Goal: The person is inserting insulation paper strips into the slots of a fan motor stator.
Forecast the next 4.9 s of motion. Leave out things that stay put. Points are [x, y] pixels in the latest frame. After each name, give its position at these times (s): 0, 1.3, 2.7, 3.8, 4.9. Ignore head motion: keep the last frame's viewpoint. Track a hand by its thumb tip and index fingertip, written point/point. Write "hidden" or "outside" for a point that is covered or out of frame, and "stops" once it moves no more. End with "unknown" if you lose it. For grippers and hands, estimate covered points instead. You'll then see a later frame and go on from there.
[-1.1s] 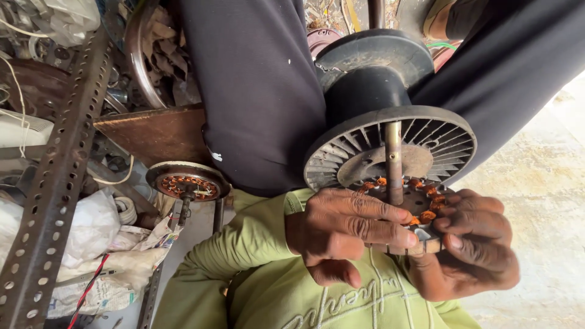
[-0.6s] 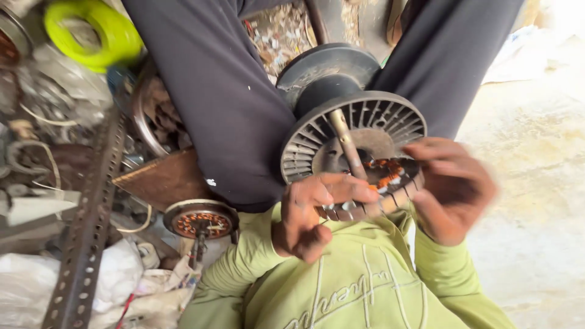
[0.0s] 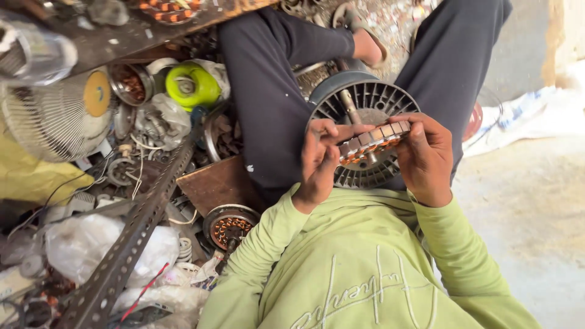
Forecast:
copper-wound fan stator with steel shaft: [367, 143] [351, 180] [338, 156] stops
left hand: [333, 146]/[337, 133] [340, 189]/[352, 172] [289, 171]/[304, 157] [347, 183]/[345, 182] [341, 185]/[341, 182]
right hand: [419, 125]/[394, 120] [418, 172]/[411, 155] [288, 14]/outside [360, 179]/[365, 173] [352, 177]/[348, 168]

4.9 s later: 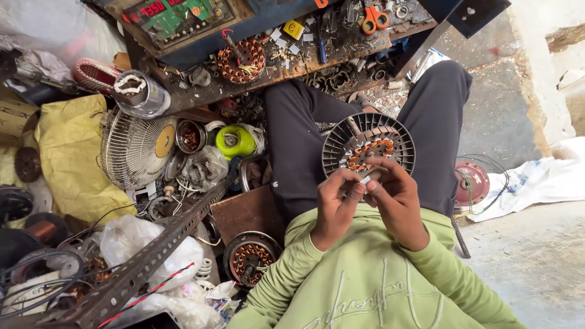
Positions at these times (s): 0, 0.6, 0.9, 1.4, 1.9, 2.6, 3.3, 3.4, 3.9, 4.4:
copper-wound fan stator with steel shaft: [367, 152] [367, 152] [367, 152] [365, 144] [380, 152] [384, 161] [370, 156] [368, 159] [369, 166] [374, 161]
small white insulation paper strip: [366, 181] [366, 185] [371, 183] [381, 180] [399, 169] [392, 168] [386, 166] [386, 168] [387, 177] hidden
left hand: [363, 183]/[362, 185] [366, 188]/[364, 191] [360, 189]/[358, 191] [357, 169]/[355, 166] [366, 164]/[379, 143] [375, 179]/[386, 157] [367, 189]/[368, 159] [365, 191]/[366, 164] [367, 196]/[367, 168] [377, 192]/[381, 169]
right hand: [371, 182]/[367, 176] [373, 184]/[372, 184] [369, 189]/[371, 191] [379, 190]/[388, 176] [394, 171]/[406, 172] [410, 182]/[410, 171] [390, 180]/[408, 175] [396, 178]/[411, 173] [394, 197]/[407, 182] [415, 170]/[416, 157]

